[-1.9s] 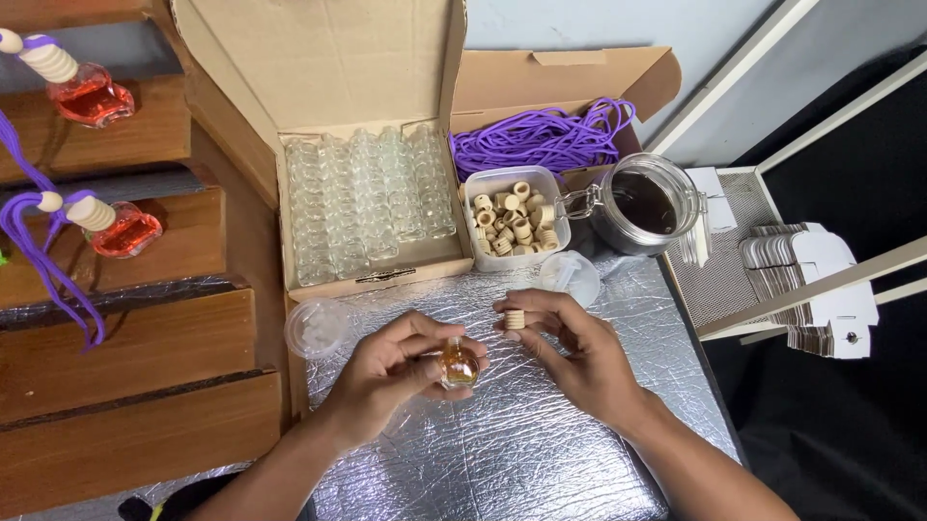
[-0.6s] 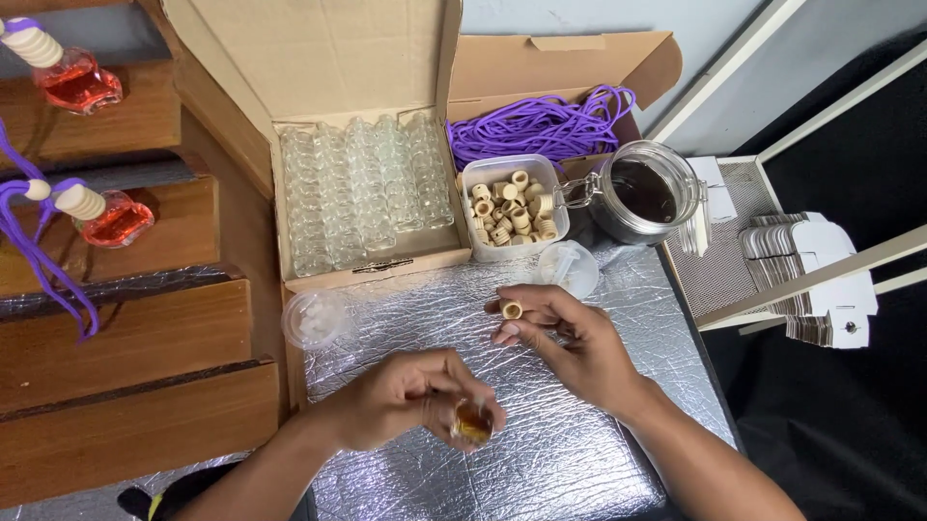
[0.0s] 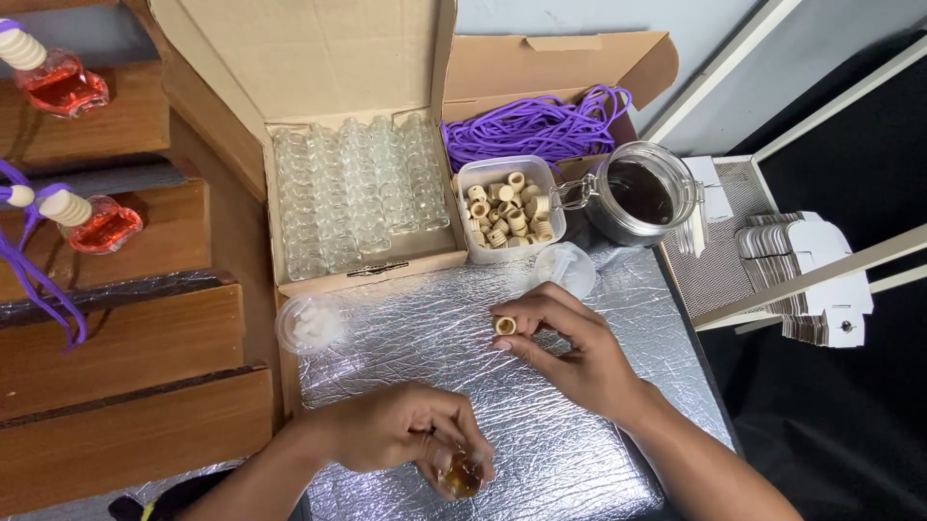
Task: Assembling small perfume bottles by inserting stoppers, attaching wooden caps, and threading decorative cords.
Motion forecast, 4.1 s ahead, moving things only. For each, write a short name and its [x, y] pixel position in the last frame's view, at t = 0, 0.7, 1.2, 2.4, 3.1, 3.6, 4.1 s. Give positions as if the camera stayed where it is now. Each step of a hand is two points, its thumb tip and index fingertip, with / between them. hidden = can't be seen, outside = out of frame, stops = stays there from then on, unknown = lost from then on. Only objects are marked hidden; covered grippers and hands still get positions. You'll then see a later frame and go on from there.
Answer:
small glass bottle of amber perfume: [461, 473] [466, 408] [468, 424] [461, 467] [461, 374] [470, 402] [470, 453]
ribbed wooden cap: [504, 326] [511, 318] [508, 326] [503, 324] [482, 316] [478, 309] [479, 307]
left hand: [458, 468]/[478, 457] [458, 400]/[475, 389] [460, 415]/[474, 407] [460, 461]/[479, 455] [448, 367]/[463, 349] [460, 398]/[482, 376] [466, 440]/[492, 429]
right hand: [501, 351]/[495, 315] [512, 343]/[498, 306] [510, 347]/[511, 323] [502, 349]/[499, 318] [483, 336]/[474, 316] [477, 326]/[469, 307] [482, 329]/[473, 304]

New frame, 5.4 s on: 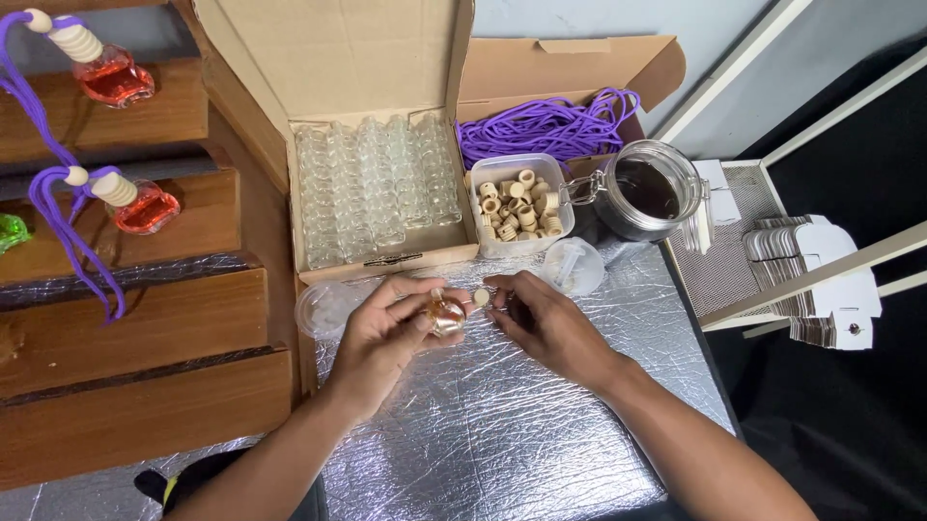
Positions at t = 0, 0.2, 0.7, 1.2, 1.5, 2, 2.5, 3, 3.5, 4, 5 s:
small glass bottle of amber perfume: [446, 313] [464, 350] [452, 336] [429, 312] [469, 421] [462, 377] [463, 379] [466, 443] [462, 389] [460, 363] [442, 324]
length of purple cord: hidden hidden hidden hidden hidden hidden [479, 159] [494, 293] [494, 374] [500, 436] [502, 418]
left hand: [433, 318]/[443, 284] [453, 345]/[474, 324] [444, 337]/[461, 309] [416, 318]/[429, 279] [462, 413]/[494, 393] [450, 371]/[477, 346] [454, 376]/[480, 350] [461, 432]/[488, 421] [454, 379]/[478, 363] [447, 358]/[473, 338] [423, 330]/[440, 291]
right hand: [498, 324]/[489, 288] [499, 318]/[494, 286] [515, 309]/[503, 294] [514, 158]/[514, 145] [498, 140]/[507, 146] [497, 141]/[502, 139] [488, 157]/[492, 156] [500, 309]/[495, 301] [511, 395]/[504, 395] [514, 386]/[503, 387] [453, 383]/[470, 372]

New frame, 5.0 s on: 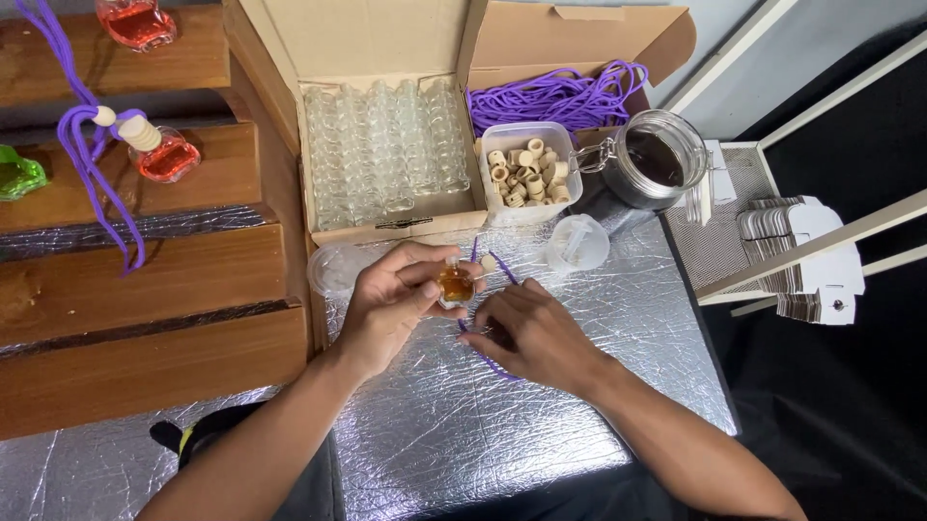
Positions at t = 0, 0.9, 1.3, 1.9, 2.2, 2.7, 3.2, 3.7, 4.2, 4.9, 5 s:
small glass bottle of amber perfume: [456, 282] [481, 397] [466, 294] [464, 285] [466, 294] [472, 285] [447, 260] stops
ribbed wooden cap: [487, 262] [487, 262] [487, 262] [487, 262] [487, 262] [487, 262] [487, 262] [487, 264] [485, 267] [466, 283] [458, 277]
left hand: [438, 287]/[454, 251] [479, 387]/[506, 382] [456, 297]/[472, 267] [452, 286]/[461, 258] [458, 292]/[468, 269] [459, 294]/[459, 267] [434, 273]/[439, 244] [431, 269]/[440, 246] [424, 271]/[435, 250] [460, 293]/[477, 267] [454, 283]/[470, 262]
right hand: [464, 341]/[480, 332] [484, 320]/[471, 309] [497, 312]/[489, 307] [494, 305]/[489, 258] [485, 321]/[478, 269] [486, 306]/[476, 271] [495, 288]/[487, 267] [489, 281]/[486, 258] [494, 277]/[486, 256] [502, 290]/[490, 273] [501, 285]/[492, 271]

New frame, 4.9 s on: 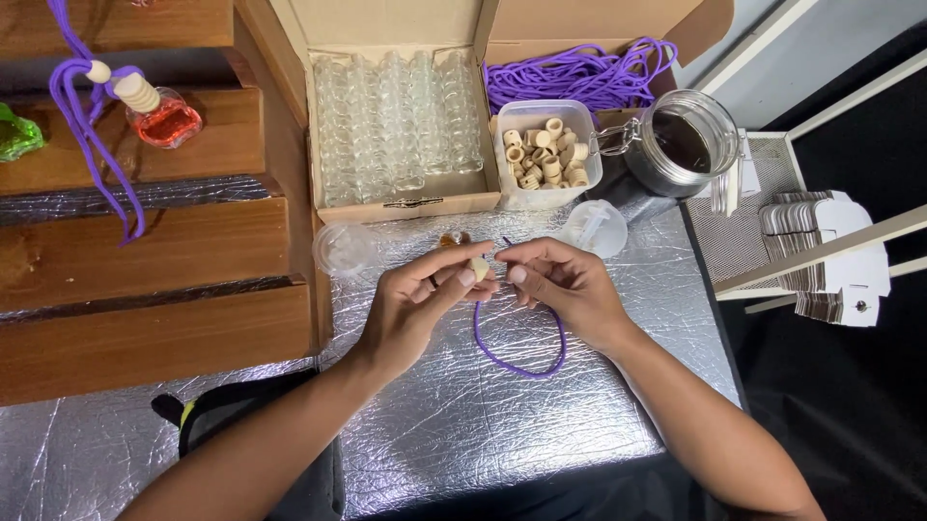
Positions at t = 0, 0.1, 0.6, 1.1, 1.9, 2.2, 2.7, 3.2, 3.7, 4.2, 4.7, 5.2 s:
ribbed wooden cap: [478, 268] [470, 261] [464, 258] [474, 266] [474, 260] [476, 261] [488, 277] [493, 286] [493, 289] [491, 273] [488, 280] [494, 284]
left hand: [472, 278]/[490, 251] [466, 267]/[482, 246] [453, 259]/[470, 240] [463, 265]/[479, 246] [472, 273]/[482, 246] [466, 268]/[484, 250] [483, 288]/[495, 270] [489, 301]/[491, 273] [488, 302]/[491, 278] [475, 281]/[478, 272] [478, 285]/[477, 274] [478, 288]/[479, 281]
right hand: [515, 276]/[503, 258] [514, 271]/[504, 256] [482, 296]/[482, 282] [489, 289]/[492, 278] [503, 280]/[507, 274] [513, 283]/[514, 281] [512, 286]/[516, 284] [497, 282]/[493, 279] [501, 280]/[488, 267] [501, 279]/[502, 255] [499, 289]/[496, 265] [496, 296]/[490, 271]

